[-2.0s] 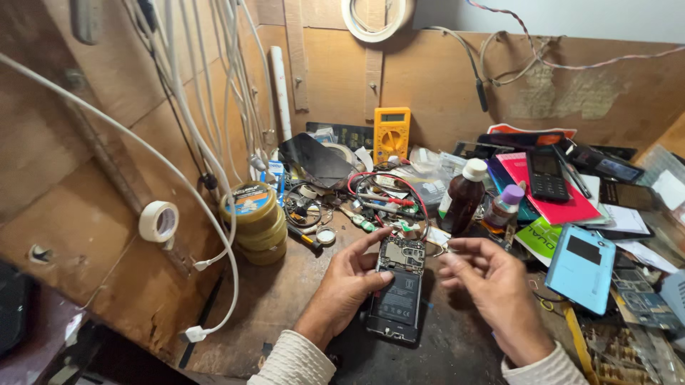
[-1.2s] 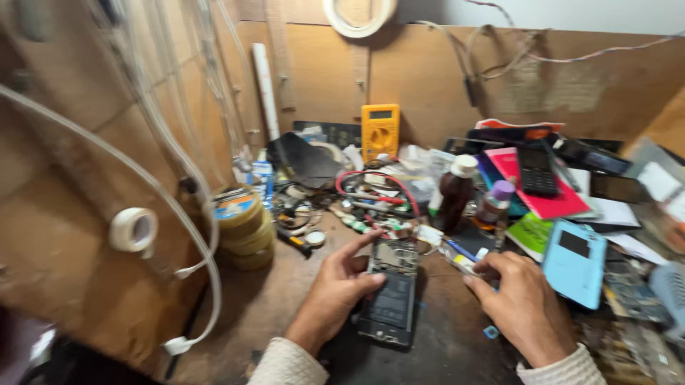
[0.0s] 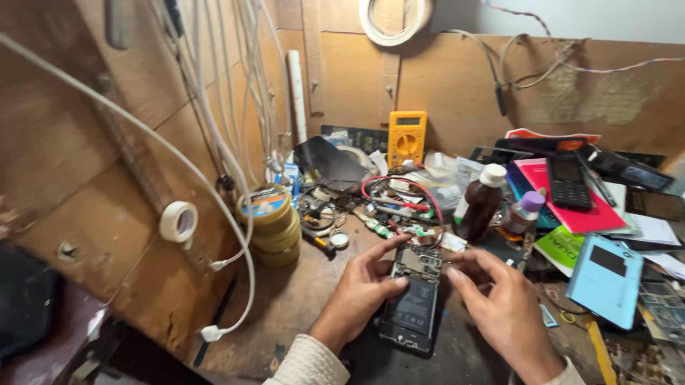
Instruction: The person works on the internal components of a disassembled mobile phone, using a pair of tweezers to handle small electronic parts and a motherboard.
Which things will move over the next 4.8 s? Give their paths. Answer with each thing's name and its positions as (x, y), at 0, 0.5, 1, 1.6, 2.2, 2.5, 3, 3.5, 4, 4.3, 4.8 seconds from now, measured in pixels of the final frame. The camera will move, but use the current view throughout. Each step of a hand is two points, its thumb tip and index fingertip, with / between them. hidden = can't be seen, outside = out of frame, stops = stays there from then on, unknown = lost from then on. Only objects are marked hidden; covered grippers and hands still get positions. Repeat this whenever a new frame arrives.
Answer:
left hand: (406, 286)/(408, 238) (412, 285)/(413, 235) (411, 285)/(411, 232) (414, 276)/(417, 237) (413, 276)/(416, 239) (413, 280)/(417, 240) (412, 279)/(418, 240) (412, 279)/(417, 241) (411, 280)/(415, 241) (419, 275)/(417, 240) (420, 264)/(412, 260)
right hand: (451, 273)/(458, 261) (446, 263)/(446, 251) (444, 267)/(444, 253) (449, 270)/(446, 255) (449, 264)/(437, 249) (447, 264)/(434, 252) (444, 254)/(435, 250) (443, 251)/(437, 254) (443, 250)/(437, 253) (446, 248)/(441, 254) (442, 250)/(436, 256)

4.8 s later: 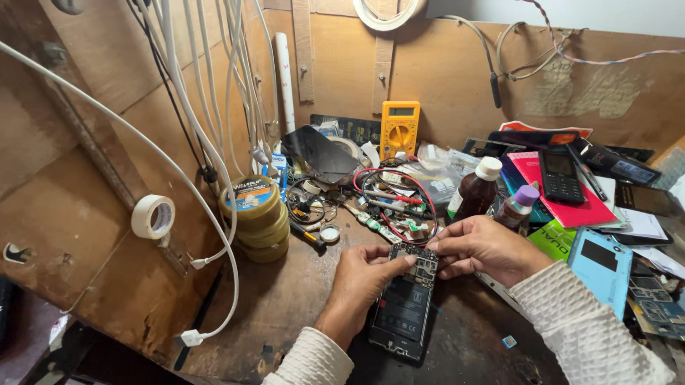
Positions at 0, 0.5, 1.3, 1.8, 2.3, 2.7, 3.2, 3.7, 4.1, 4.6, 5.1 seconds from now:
disassembled black smartphone: (405, 301) (403, 303) (400, 304) (400, 305) (400, 306) (400, 308) (400, 306) (399, 313) (399, 312) (402, 297) (385, 299)
left hand: (411, 261)/(402, 256) (410, 264)/(400, 257) (406, 264)/(399, 257) (404, 266)/(401, 260) (404, 264)/(400, 258) (405, 267)/(400, 259) (384, 234)/(397, 265) (397, 244)/(400, 261) (397, 243)/(403, 268) (420, 330)/(377, 254) (392, 328)/(354, 243)
right hand: (434, 245)/(427, 252) (435, 241)/(429, 248) (422, 255)/(422, 256) (421, 251)/(422, 257) (424, 253)/(421, 256) (431, 257)/(423, 254) (433, 263)/(421, 261) (433, 266)/(422, 266) (435, 269)/(423, 261) (437, 268)/(428, 262) (431, 296)/(444, 294)

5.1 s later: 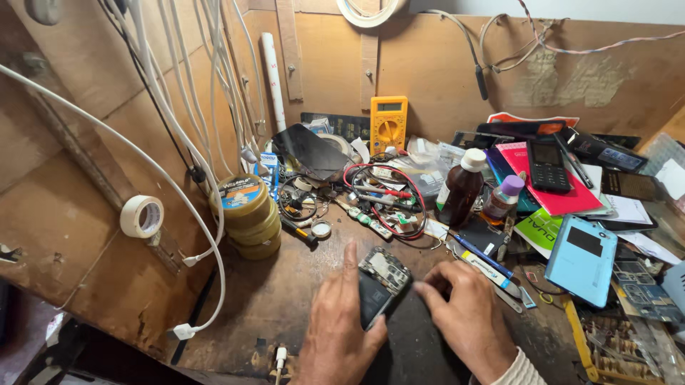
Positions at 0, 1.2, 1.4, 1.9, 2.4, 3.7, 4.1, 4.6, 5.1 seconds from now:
disassembled black smartphone: (374, 291) (379, 286) (380, 283) (378, 282) (376, 285) (387, 287) (387, 292) (393, 290) (382, 306)
left hand: (381, 319)/(341, 237) (386, 315)/(344, 248) (384, 315)/(346, 250) (385, 314)/(350, 251) (386, 314)/(351, 252) (396, 301)/(368, 240) (397, 307)/(369, 246) (398, 309)/(374, 247) (396, 306)/(371, 267)
right hand: (420, 288)/(432, 285) (398, 273)/(400, 254) (397, 270)/(407, 241) (389, 269)/(393, 247) (385, 265)/(385, 242) (423, 258)/(413, 246) (416, 268)/(407, 251) (442, 255)/(440, 234) (447, 256)/(453, 237)

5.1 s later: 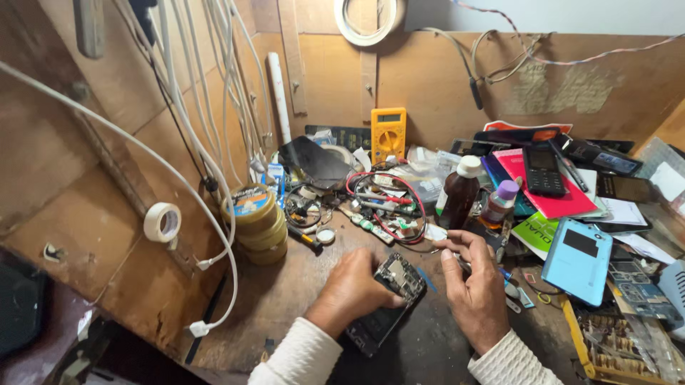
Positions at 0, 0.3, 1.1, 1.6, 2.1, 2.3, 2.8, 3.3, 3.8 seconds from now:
disassembled black smartphone: (385, 303) (394, 275) (413, 282) (418, 289) (422, 292) (422, 293) (425, 295) (426, 296) (425, 290)
left hand: (399, 302)/(374, 265) (394, 263)/(384, 251) (383, 228)/(398, 236) (392, 238)/(398, 242) (399, 240)/(406, 245) (406, 246)/(409, 248) (400, 241)/(407, 251) (401, 244)/(406, 251) (423, 271)/(404, 247)
right hand: (447, 252)/(453, 235) (451, 246)/(449, 237) (430, 254)/(428, 245) (431, 255)/(427, 242) (429, 253)/(425, 244) (429, 253)/(427, 246) (429, 254)/(425, 246) (431, 253)/(426, 244) (435, 250)/(432, 239)

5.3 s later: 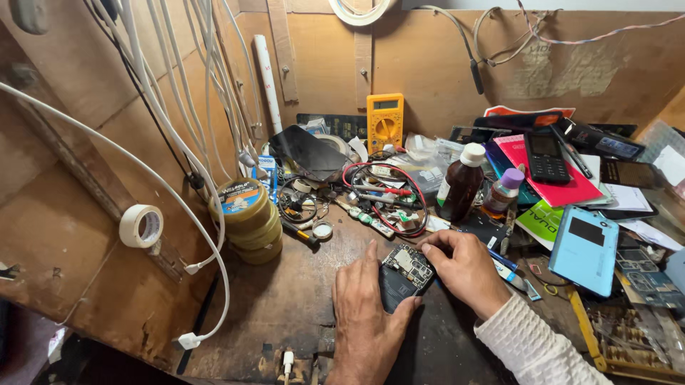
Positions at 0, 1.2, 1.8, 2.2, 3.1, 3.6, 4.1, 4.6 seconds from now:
metal tweezers: hidden hidden hidden (489, 278) (465, 255) (454, 264) (447, 250) (447, 242)
right hand: (425, 247)/(425, 245) (428, 246)/(432, 250) (448, 233)/(447, 232) (486, 260)/(495, 254) (462, 259)/(457, 247) (445, 264)/(445, 253) (427, 257)/(437, 255) (435, 247)/(438, 249)

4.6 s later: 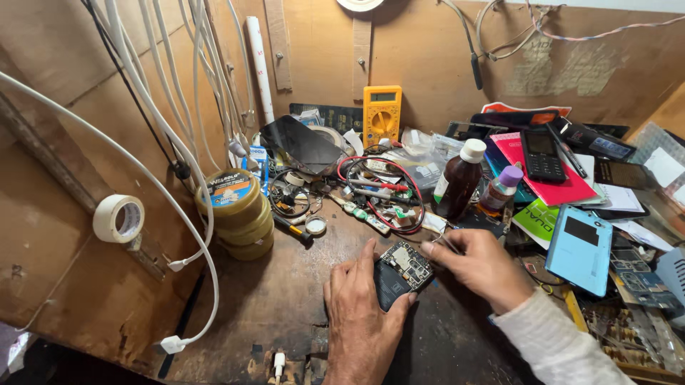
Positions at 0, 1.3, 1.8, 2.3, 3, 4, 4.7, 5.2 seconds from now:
metal tweezers: (444, 242) (448, 260) (447, 259) (456, 274) (449, 265) (446, 258) stops
right hand: (433, 247)/(434, 249) (440, 260)/(441, 254) (440, 256)/(446, 255) (438, 274)/(436, 268) (444, 273)/(458, 254) (440, 261)/(443, 255) (435, 260)/(439, 251) (434, 256)/(437, 251)

